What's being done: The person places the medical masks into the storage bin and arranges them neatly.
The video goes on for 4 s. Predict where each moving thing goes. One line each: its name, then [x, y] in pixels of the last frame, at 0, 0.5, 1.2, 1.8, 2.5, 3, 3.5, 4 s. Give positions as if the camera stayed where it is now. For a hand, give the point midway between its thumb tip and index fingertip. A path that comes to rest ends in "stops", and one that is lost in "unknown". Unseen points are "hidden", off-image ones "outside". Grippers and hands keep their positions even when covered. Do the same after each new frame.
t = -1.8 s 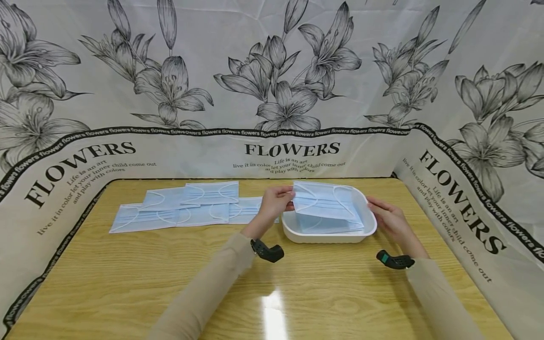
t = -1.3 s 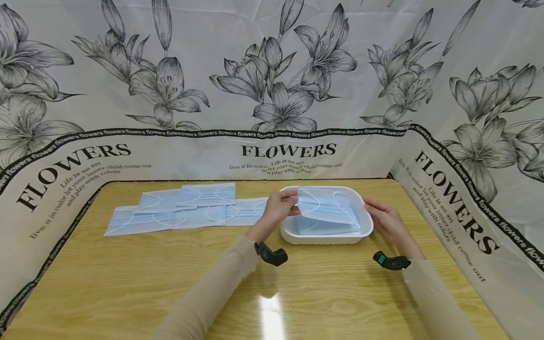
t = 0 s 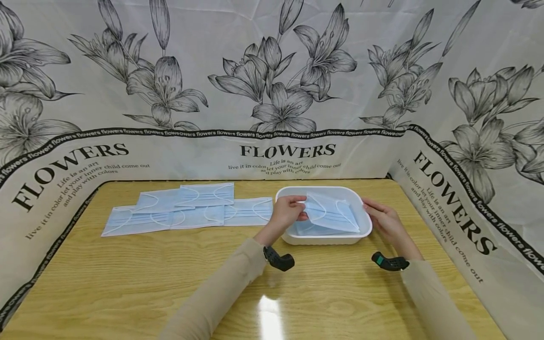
left hand: [314, 201] [315, 202] [314, 203] [310, 203] [291, 198] [269, 199] [245, 201] [224, 204]

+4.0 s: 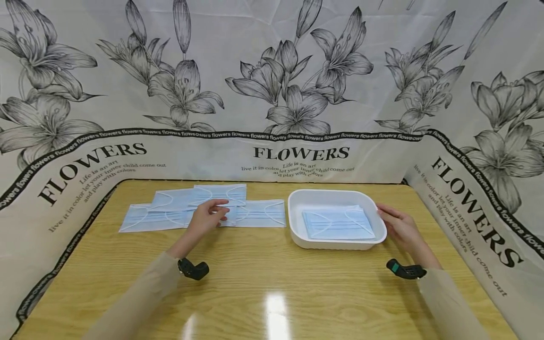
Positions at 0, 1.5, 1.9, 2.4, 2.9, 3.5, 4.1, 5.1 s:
left hand: [237, 205] [206, 197] [201, 194] [200, 191] [200, 188] [200, 187] [203, 188] [201, 192]

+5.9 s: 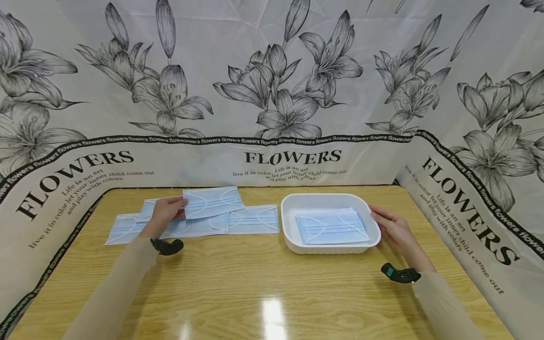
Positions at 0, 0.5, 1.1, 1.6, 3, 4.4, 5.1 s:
light blue medical mask: [213, 202] [214, 202] [217, 200] [223, 201] [250, 194] [290, 194] [308, 204]
left hand: [195, 198] [196, 199] [198, 199] [204, 201] [230, 191] [268, 191] [287, 197]

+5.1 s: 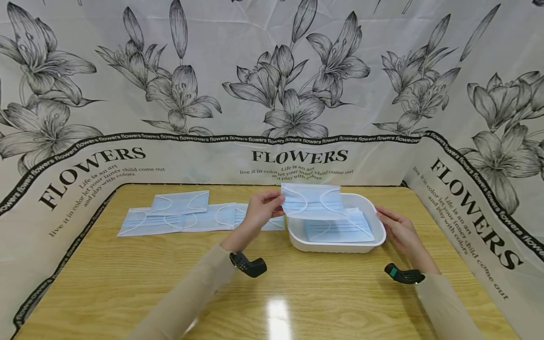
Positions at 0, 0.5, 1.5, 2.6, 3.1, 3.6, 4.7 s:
light blue medical mask: [313, 202] [325, 207] [337, 213] [340, 219] [340, 221] [339, 224] [338, 227]
left hand: [293, 195] [303, 198] [318, 203] [324, 208] [323, 209] [318, 209] [315, 211]

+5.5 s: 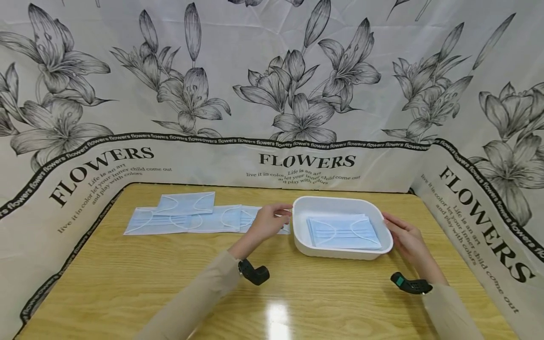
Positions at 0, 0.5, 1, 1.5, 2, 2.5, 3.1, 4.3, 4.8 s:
left hand: [299, 211] [279, 211] [256, 215] [236, 215] [217, 218] [197, 213] [175, 204] [170, 192] [170, 196]

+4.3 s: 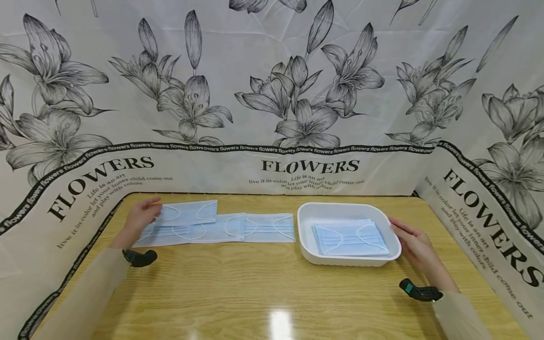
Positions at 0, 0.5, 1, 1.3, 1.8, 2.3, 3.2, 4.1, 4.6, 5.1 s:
light blue medical mask: [187, 213] [187, 212] [187, 212] [188, 213] [188, 214] [188, 213] [191, 212] [192, 211] [192, 205] [199, 201]
left hand: [171, 200] [171, 204] [172, 211] [175, 212] [174, 214] [174, 214] [177, 210] [176, 203] [176, 198] [179, 198]

